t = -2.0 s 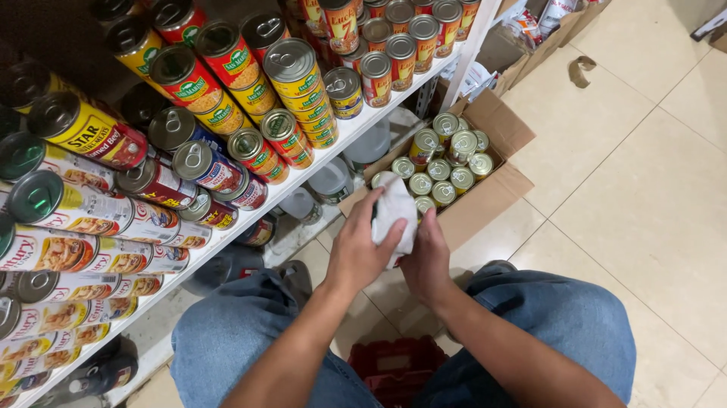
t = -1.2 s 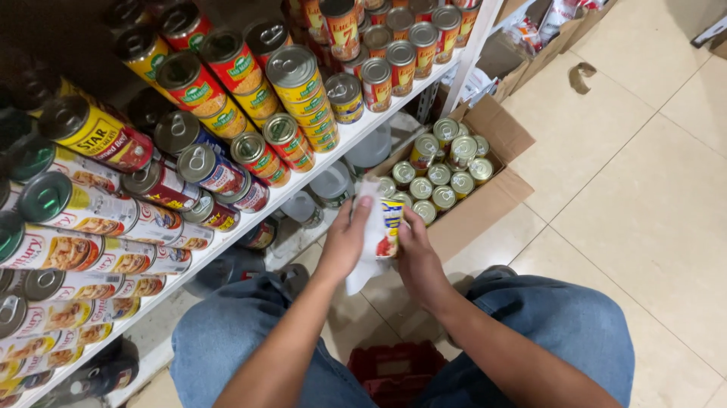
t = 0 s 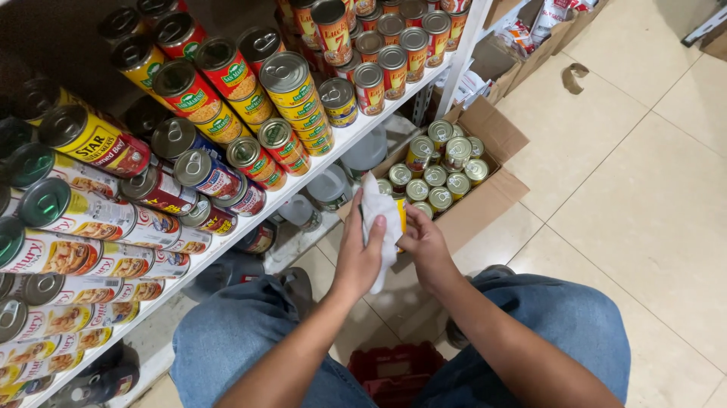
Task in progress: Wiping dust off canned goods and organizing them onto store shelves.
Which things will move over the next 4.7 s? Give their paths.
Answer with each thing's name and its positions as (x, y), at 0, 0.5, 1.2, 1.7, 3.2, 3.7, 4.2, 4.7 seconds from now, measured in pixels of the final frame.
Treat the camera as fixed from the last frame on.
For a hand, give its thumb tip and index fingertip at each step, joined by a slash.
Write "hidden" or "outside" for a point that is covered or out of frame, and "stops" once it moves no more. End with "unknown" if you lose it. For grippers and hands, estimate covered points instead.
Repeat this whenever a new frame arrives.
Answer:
white cloth with green scouring pad: (379, 224) (383, 217) (395, 216) (367, 219) (389, 216) (393, 210) (379, 222) (385, 220)
yellow Argentina corned beef can: (399, 222) (402, 214) (401, 219) (400, 222) (402, 235) (411, 218) (420, 201) (424, 202)
left hand: (378, 210)/(357, 188) (389, 212)/(359, 189) (406, 228)/(394, 209) (366, 218)/(369, 212) (390, 235)/(402, 224) (397, 239)/(407, 224) (374, 214)/(366, 195) (394, 233)/(400, 221)
right hand: (386, 236)/(399, 202) (405, 222)/(406, 199) (395, 234)/(411, 195) (391, 246)/(389, 200) (384, 250)/(387, 208) (387, 251)/(394, 211) (414, 214)/(414, 205) (434, 203)/(407, 203)

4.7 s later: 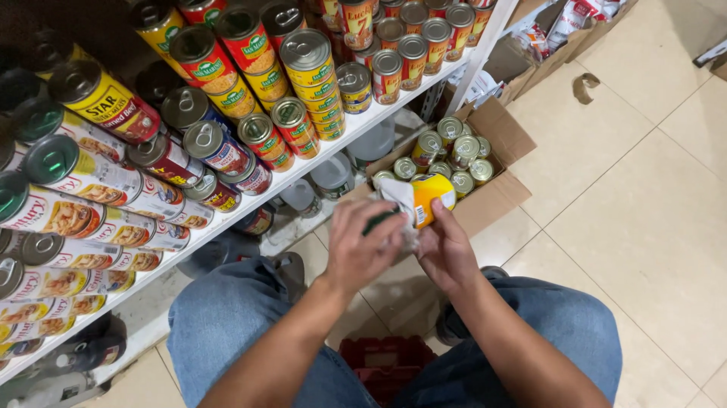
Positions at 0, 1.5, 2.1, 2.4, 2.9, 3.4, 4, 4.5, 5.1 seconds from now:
white cloth with green scouring pad: (392, 213) (350, 247) (282, 192) (287, 204) (305, 209) (319, 211) (352, 217) (374, 221) (394, 230)
yellow Argentina corned beef can: (431, 198) (369, 217) (342, 221) outside outside outside outside stops
left hand: (401, 227)/(407, 215) (323, 213)/(345, 200) (264, 196)/(274, 183) (248, 186)/(269, 180) (281, 197)/(287, 180) (305, 200)/(313, 190) (344, 205)/(343, 192) (367, 204)/(369, 211) (398, 220)/(394, 220)
right hand: (440, 200)/(413, 199) (358, 253)/(396, 203) (321, 261)/(348, 205) outside outside outside outside (511, 176)/(501, 183) (412, 161)/(445, 154)

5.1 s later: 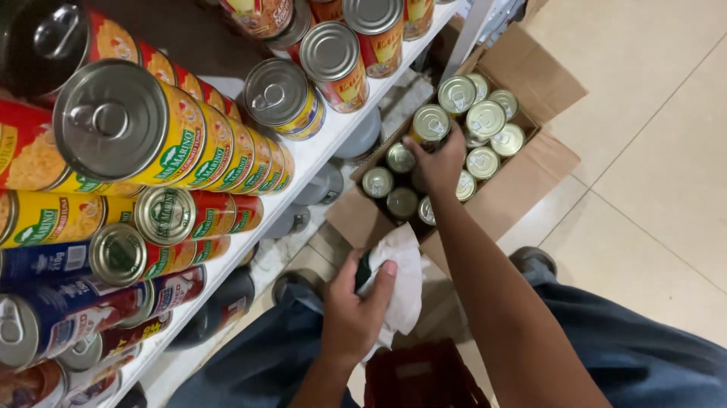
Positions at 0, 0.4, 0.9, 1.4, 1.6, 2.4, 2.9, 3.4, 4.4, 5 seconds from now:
white cloth with green scouring pad: (392, 281) (365, 260) (391, 315) (364, 369) (367, 362) (360, 355) (358, 365) (385, 363) (363, 371) (351, 381)
yellow Argentina corned beef can: (429, 128) (423, 163) (423, 326) (384, 374) (384, 369) (390, 347) (395, 355) (397, 372) (399, 379) outside
left hand: (394, 269)/(389, 262) (369, 265)/(345, 231) (418, 345)/(399, 306) (382, 364)/(373, 339) (395, 359)/(384, 341) (371, 351)/(361, 323) (364, 349)/(341, 320) (397, 363)/(395, 337) (364, 361)/(365, 343) (354, 351)/(356, 330)
right hand: (402, 142)/(446, 121) (396, 165)/(438, 147) (385, 317)/(411, 247) (377, 329)/(386, 282) (382, 321)/(385, 287) (397, 320)/(399, 271) (386, 334)/(391, 280) (398, 331)/(397, 286) (398, 337)/(418, 286) (388, 340)/(395, 301)

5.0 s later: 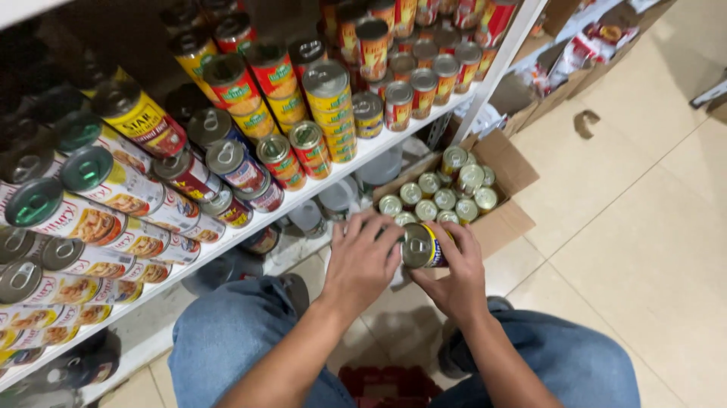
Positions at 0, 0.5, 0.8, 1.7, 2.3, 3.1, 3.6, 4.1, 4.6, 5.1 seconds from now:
white cloth with green scouring pad: (392, 263) (400, 253) (400, 251) (435, 279) (409, 275) (446, 272) (436, 270) (411, 265) (426, 265) (448, 273)
yellow Argentina corned beef can: (424, 246) (425, 250) (454, 248) (443, 245) (422, 254) (445, 250) (449, 258) (435, 274) (446, 269) (449, 253)
left hand: (399, 241)/(402, 232) (406, 244)/(408, 230) (396, 239)/(395, 219) (430, 279)/(414, 237) (399, 258)/(396, 223) (450, 282)/(442, 239) (435, 269)/(421, 229) (408, 246)/(415, 220) (419, 263)/(410, 222) (445, 282)/(428, 234)
right hand: (411, 265)/(428, 222) (417, 263)/(432, 229) (427, 271)/(462, 230) (440, 265)/(453, 228) (412, 273)/(428, 231) (441, 269)/(439, 233) (441, 265)/(435, 236) (448, 263)/(438, 249) (457, 262)/(438, 239) (443, 265)/(441, 237)

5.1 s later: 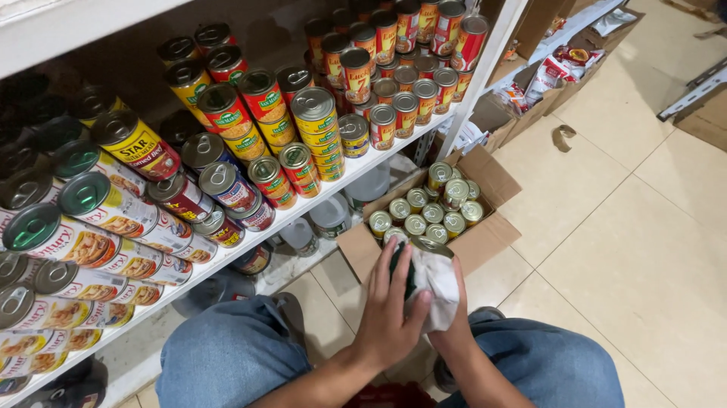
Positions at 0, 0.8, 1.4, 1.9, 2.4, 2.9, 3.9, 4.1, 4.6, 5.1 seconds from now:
white cloth with green scouring pad: (429, 286) (399, 284) (420, 254) (440, 252) (428, 224) (403, 223) (413, 255) (393, 246) (413, 246) (408, 248)
yellow Argentina corned beef can: (432, 266) (418, 275) (437, 260) (428, 261) (418, 262) (407, 264) (433, 238) (413, 260) (430, 246) (431, 243)
left hand: (427, 295)/(410, 248) (392, 263)/(393, 235) (409, 248)/(407, 222) (445, 266)/(434, 222) (430, 233)/(411, 186) (403, 222)/(383, 178) (420, 260)/(391, 213) (392, 233)/(379, 200) (420, 254)/(389, 205) (426, 273)/(379, 219)
right hand: (426, 278)/(424, 250) (427, 274)/(418, 243) (456, 257)/(429, 247) (436, 258)/(418, 242) (452, 200)/(425, 197) (422, 223)/(406, 218) (451, 241)/(428, 207) (431, 239)/(406, 221) (456, 231)/(420, 212) (436, 250)/(425, 213)

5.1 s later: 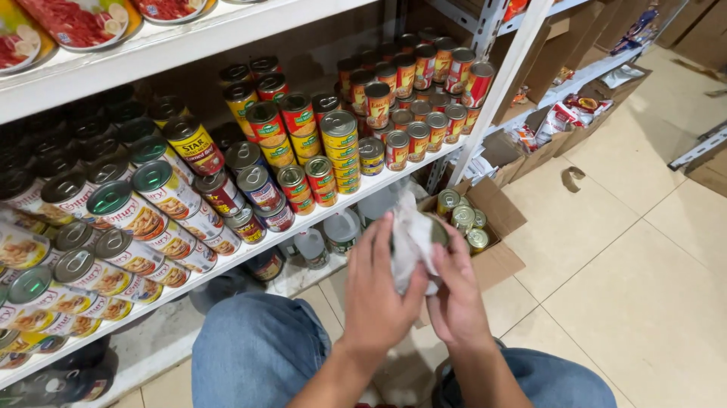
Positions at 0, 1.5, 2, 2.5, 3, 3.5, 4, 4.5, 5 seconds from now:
white cloth with green scouring pad: (410, 244) (411, 272) (394, 256) (406, 263) (411, 274) (389, 321) (390, 303) (385, 258) (358, 261)
yellow Argentina corned beef can: (432, 247) (449, 232) (444, 234) (445, 234) (448, 226) (438, 261) (421, 238) (465, 104) outside
left hand: (424, 267)/(387, 217) (426, 276)/(406, 246) (417, 280)/(406, 257) (423, 290)/(420, 265) (423, 297)/(425, 267) (357, 264)/(382, 258) (410, 282)/(390, 230) (386, 270)/(366, 228) (352, 256)/(341, 234)
right hand: (435, 252)/(428, 222) (494, 228)/(457, 213) (483, 229)/(447, 215) (480, 230)/(449, 216) (488, 222)/(453, 209) (473, 279)/(466, 205) (406, 278)/(444, 209) (457, 132)/(515, 71) outside

